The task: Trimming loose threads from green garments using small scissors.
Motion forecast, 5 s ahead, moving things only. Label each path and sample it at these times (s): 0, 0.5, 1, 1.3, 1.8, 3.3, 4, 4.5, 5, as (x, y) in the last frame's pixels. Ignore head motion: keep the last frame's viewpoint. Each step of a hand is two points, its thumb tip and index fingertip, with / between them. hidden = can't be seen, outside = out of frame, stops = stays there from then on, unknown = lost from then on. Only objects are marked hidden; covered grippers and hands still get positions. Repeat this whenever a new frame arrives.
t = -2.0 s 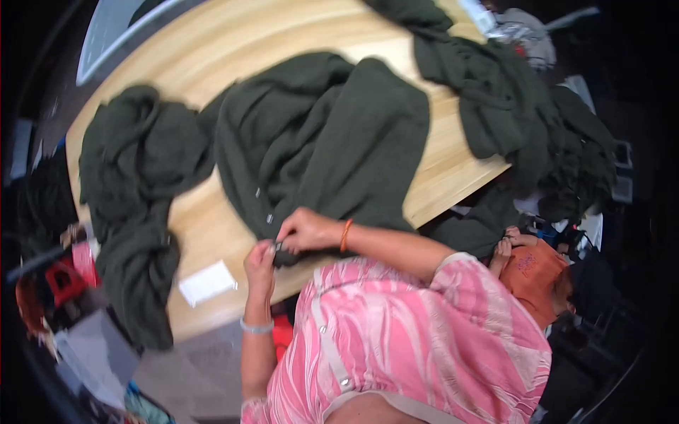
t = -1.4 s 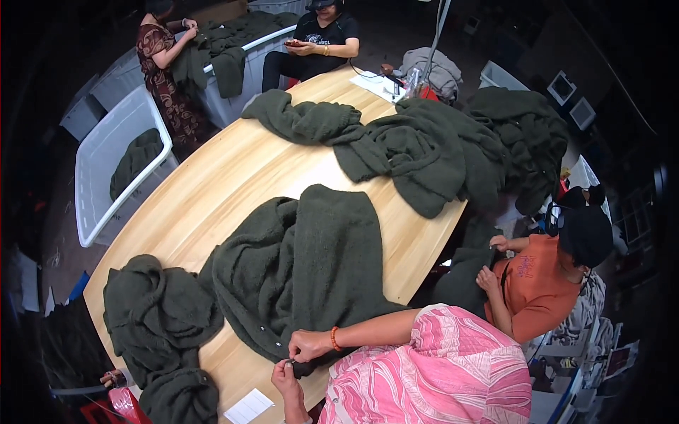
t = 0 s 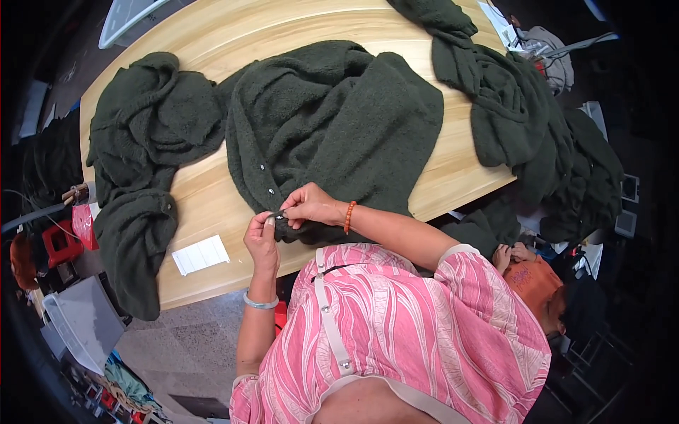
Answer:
left hand: (271, 220)/(270, 214) (271, 214)/(271, 209) (270, 216)/(272, 212) (272, 217)/(274, 212) (271, 215)/(270, 212) (265, 225)/(260, 224) (274, 234)/(269, 231) (272, 234)/(266, 230) (267, 233)/(263, 231)
right hand: (284, 215)/(283, 216) (283, 216)/(284, 216) (283, 220)/(282, 221) (285, 222)/(286, 220) (285, 221)/(286, 221) (270, 222)/(269, 219) (279, 226)/(280, 222) (274, 224)/(278, 223) (270, 224)/(275, 229)

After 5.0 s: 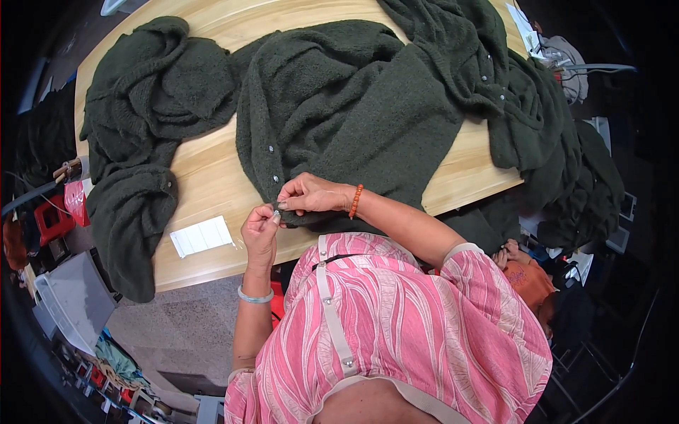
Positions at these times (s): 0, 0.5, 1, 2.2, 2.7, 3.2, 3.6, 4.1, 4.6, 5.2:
left hand: (276, 218)/(273, 214) (269, 216)/(271, 211) (277, 214)/(273, 208) (277, 222)/(274, 220) (265, 219)/(270, 215) (260, 217)/(252, 209) (291, 202)/(290, 195) (288, 219)/(289, 211) stops
right hand: (282, 209)/(286, 213) (283, 212)/(286, 211) (286, 214)/(287, 207) (286, 217)/(286, 211) (282, 210)/(283, 206) (301, 185)/(300, 180) (296, 183)/(303, 190) (285, 190)/(294, 196) (282, 196)/(291, 200) (283, 209)/(287, 207)

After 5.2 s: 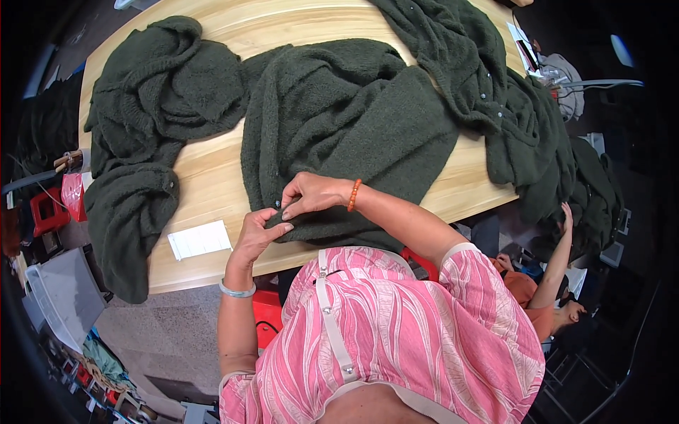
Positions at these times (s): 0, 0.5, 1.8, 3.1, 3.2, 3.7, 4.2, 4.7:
left hand: (289, 227)/(289, 220) (286, 225)/(281, 213) (251, 206)/(249, 203) (266, 212)/(271, 207) (271, 217)/(270, 207) (279, 212)/(281, 209) stops
right hand: (285, 216)/(288, 214) (289, 215)/(286, 211) (282, 224)/(280, 219) (283, 213)/(283, 208) (285, 213)/(284, 207) (296, 213)/(296, 207) (298, 212)/(293, 208) (303, 204)/(296, 204)

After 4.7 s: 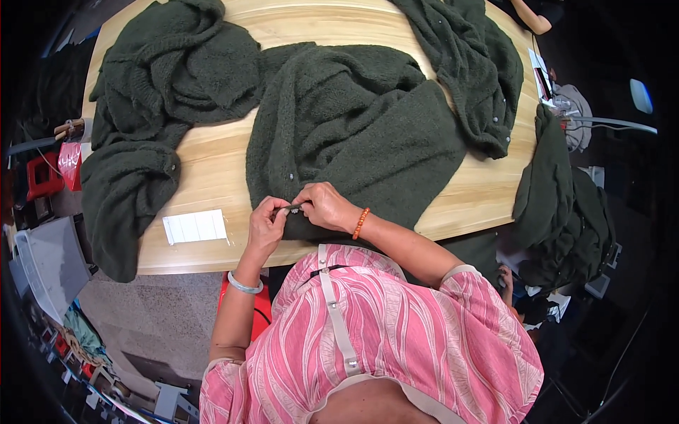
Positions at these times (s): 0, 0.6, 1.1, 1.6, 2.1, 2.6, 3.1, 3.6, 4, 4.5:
left hand: (282, 210)/(285, 208) (286, 217)/(285, 214) (280, 210)/(278, 195) (298, 213)/(293, 211) (296, 220)/(290, 219) (287, 216)/(287, 208) (273, 187)/(272, 186) (279, 189)/(282, 192) (278, 196)/(281, 192) (287, 199)/(287, 196)
right hand: (306, 204)/(298, 203) (298, 222)/(301, 220) (313, 195)/(312, 189) (301, 193)/(306, 200) (298, 203)/(304, 209) (305, 209)/(302, 206) (294, 207)/(292, 204) (294, 196)/(293, 190) (294, 198)/(294, 193) (303, 202)/(300, 193)

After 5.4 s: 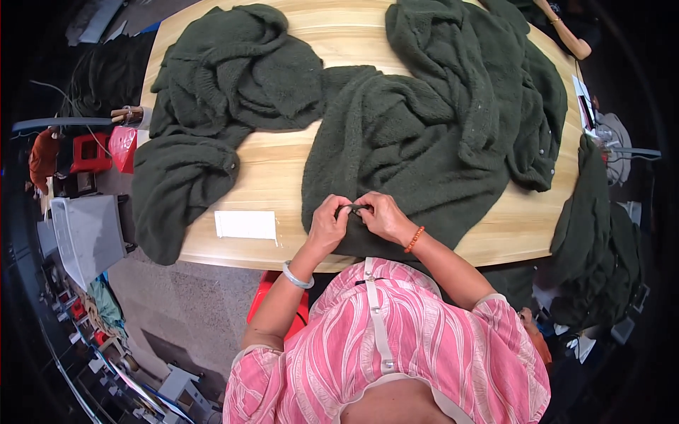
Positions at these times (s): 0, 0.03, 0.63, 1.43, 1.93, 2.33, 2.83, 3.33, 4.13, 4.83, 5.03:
dark green buttoned cardigan: (390, 164) (392, 165) (400, 168) (401, 169) (401, 170) (400, 170) (400, 168) (400, 167) (402, 168) (402, 174) (403, 173)
left hand: (346, 208)/(347, 206) (346, 207)/(347, 206) (339, 205)/(342, 202) (341, 215)/(344, 209) (341, 219)/(343, 217) (341, 218)/(343, 216) (337, 203)/(333, 201) (337, 215)/(334, 211) (336, 215)/(333, 212) (326, 215)/(326, 212) (329, 214)/(329, 211)
right hand: (361, 211)/(356, 206) (360, 211)/(356, 205) (354, 209)/(353, 203) (354, 215)/(354, 210) (358, 223)/(357, 216) (357, 224)/(356, 223) (352, 218)/(354, 221) (348, 216)/(348, 215) (345, 211)/(345, 210) stops

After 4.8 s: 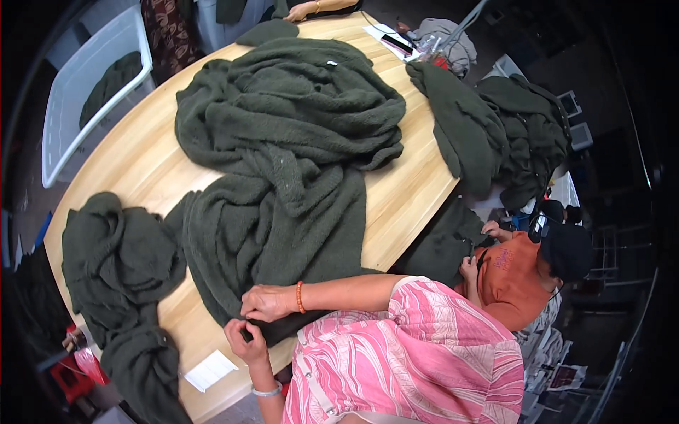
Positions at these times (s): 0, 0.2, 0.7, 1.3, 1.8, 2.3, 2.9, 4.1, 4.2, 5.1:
left hand: (247, 326)/(244, 325) (248, 324)/(245, 323) (249, 325)/(245, 327) (256, 324)/(250, 323) (257, 322)/(253, 322) (261, 318)/(255, 319) (262, 320)/(257, 319) (253, 322)/(250, 319) stops

